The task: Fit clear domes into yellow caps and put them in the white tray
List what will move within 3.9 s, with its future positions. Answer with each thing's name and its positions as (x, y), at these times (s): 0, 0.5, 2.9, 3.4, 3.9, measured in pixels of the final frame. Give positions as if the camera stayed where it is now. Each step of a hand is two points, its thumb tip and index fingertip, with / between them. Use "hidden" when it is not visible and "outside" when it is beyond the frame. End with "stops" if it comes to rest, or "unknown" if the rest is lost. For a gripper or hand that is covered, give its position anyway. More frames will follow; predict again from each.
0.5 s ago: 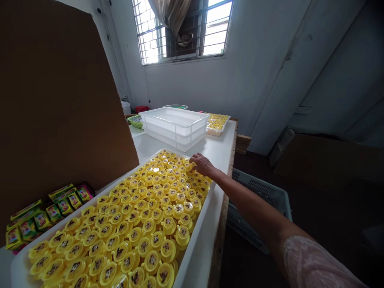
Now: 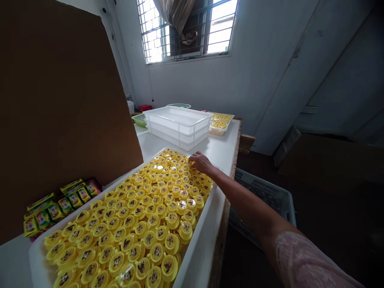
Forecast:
pair of yellow caps with clear domes: hidden outside (197, 167) (199, 164) hidden
right hand: (192, 167)/(189, 162) (148, 270)/(132, 270) (198, 172)/(197, 164) (202, 168)/(197, 161) outside

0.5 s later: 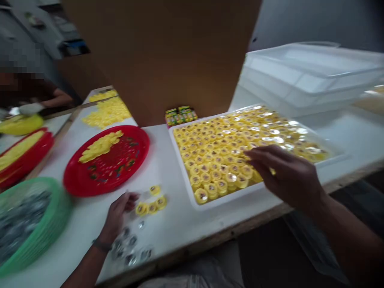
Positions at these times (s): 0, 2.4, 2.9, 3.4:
pair of yellow caps with clear domes: (157, 205) (297, 136) (305, 134) hidden
right hand: (249, 163)/(242, 155) (298, 141)/(302, 131) (308, 139)/(306, 129) (214, 173)/(207, 170)

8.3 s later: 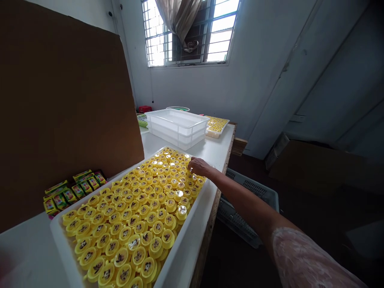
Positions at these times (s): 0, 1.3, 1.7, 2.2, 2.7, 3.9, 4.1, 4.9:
right hand: (191, 173)/(188, 171) outside outside unknown

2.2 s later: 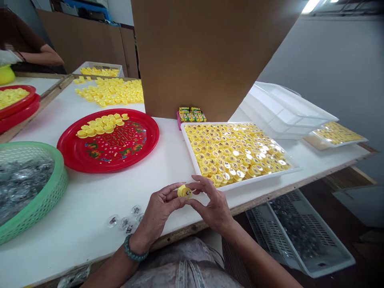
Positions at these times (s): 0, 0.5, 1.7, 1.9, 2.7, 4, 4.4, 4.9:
clear dome with picture: (187, 193) (190, 190) (202, 186) (204, 186) (197, 186) (185, 187) (186, 189) (186, 190)
left hand: (187, 197)/(184, 183) (190, 194)/(187, 182) (181, 183)/(187, 179) stops
right hand: (189, 200)/(193, 177) (191, 199)/(200, 176) (199, 195)/(209, 177) (202, 195)/(214, 176) (196, 194)/(201, 178) (185, 195)/(181, 185) (189, 192)/(185, 188) (190, 193)/(187, 191)

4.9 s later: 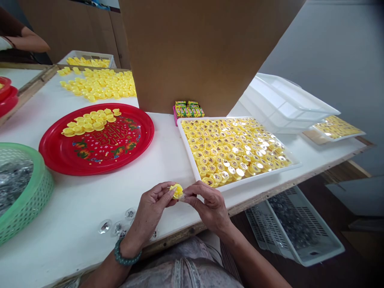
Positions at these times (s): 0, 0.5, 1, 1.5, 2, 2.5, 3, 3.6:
clear dome with picture: (182, 195) (188, 188) (190, 187) (189, 185) (181, 192) (189, 187) (176, 187) (175, 185)
left hand: (176, 189)/(177, 184) (176, 189)/(176, 184) (175, 189)/(175, 184) (174, 188)/(175, 183) (169, 187)/(170, 182) (168, 186)/(169, 183) (171, 186)/(173, 182) (178, 187)/(176, 182)
right hand: (186, 198)/(183, 196) (194, 189)/(191, 182) (192, 190)/(192, 180) (192, 185)/(189, 175) (183, 194)/(181, 184) (193, 190)/(193, 182) (182, 186)/(184, 185) (181, 185)/(182, 188)

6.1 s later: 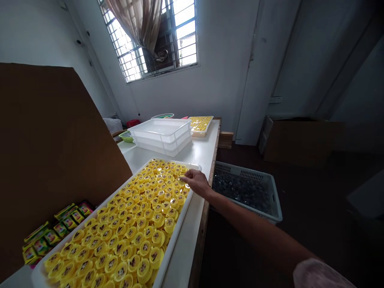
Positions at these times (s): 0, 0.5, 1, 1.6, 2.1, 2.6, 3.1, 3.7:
right hand: (180, 179)/(183, 181) (176, 176)/(180, 175) (159, 182)/(161, 180) unknown

